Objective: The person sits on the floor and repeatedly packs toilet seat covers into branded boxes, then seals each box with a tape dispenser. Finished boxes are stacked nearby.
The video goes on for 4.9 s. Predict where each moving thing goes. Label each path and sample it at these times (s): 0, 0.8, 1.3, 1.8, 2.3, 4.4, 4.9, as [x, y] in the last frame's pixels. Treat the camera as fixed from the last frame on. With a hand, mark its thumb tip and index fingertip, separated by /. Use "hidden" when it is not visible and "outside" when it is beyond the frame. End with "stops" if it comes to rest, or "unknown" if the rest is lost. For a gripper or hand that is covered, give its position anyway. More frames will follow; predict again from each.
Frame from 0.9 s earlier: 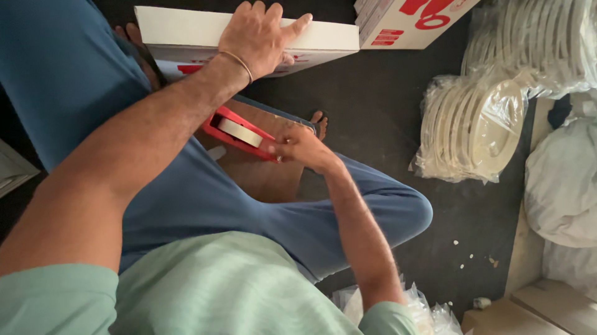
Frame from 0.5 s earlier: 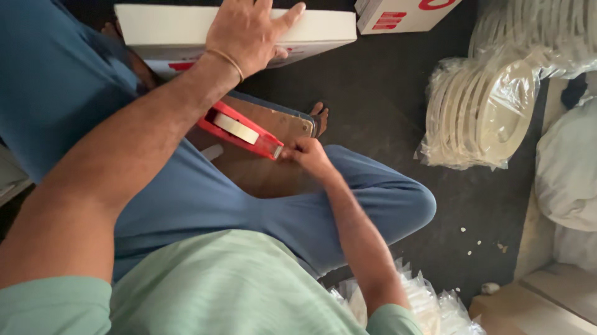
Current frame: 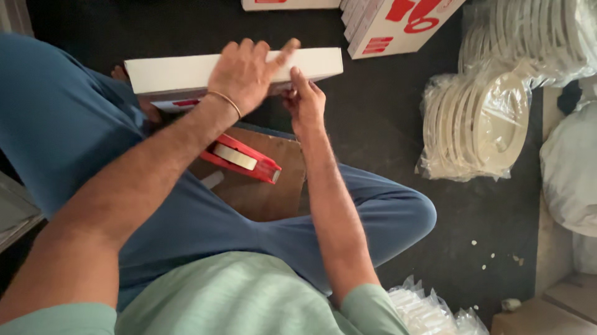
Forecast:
white Sonex toilet seat cover box: [233, 77] [273, 71] [264, 64] [266, 61] [281, 60] hidden hidden
piece of clear tape: hidden hidden [282, 170] [286, 170] [277, 94] hidden hidden
left hand: [273, 83]/[300, 49] [265, 97]/[259, 43] [255, 84]/[248, 52] [255, 85]/[250, 49] [256, 86]/[250, 55] unknown
right hand: [298, 74]/[294, 81] [274, 177]/[272, 165] [286, 171]/[292, 172] [295, 171]/[299, 172] [284, 98]/[287, 102] [379, 109]/[377, 119] [366, 114]/[366, 132]

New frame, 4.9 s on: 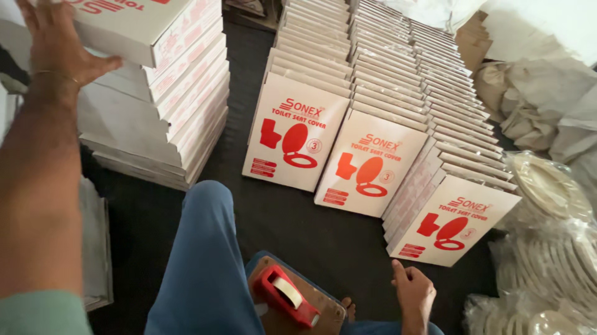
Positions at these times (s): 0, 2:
left hand: [122, 69]/[77, 14] [355, 141]/[353, 135]
right hand: [396, 261]/[398, 278] [386, 258]/[390, 258]

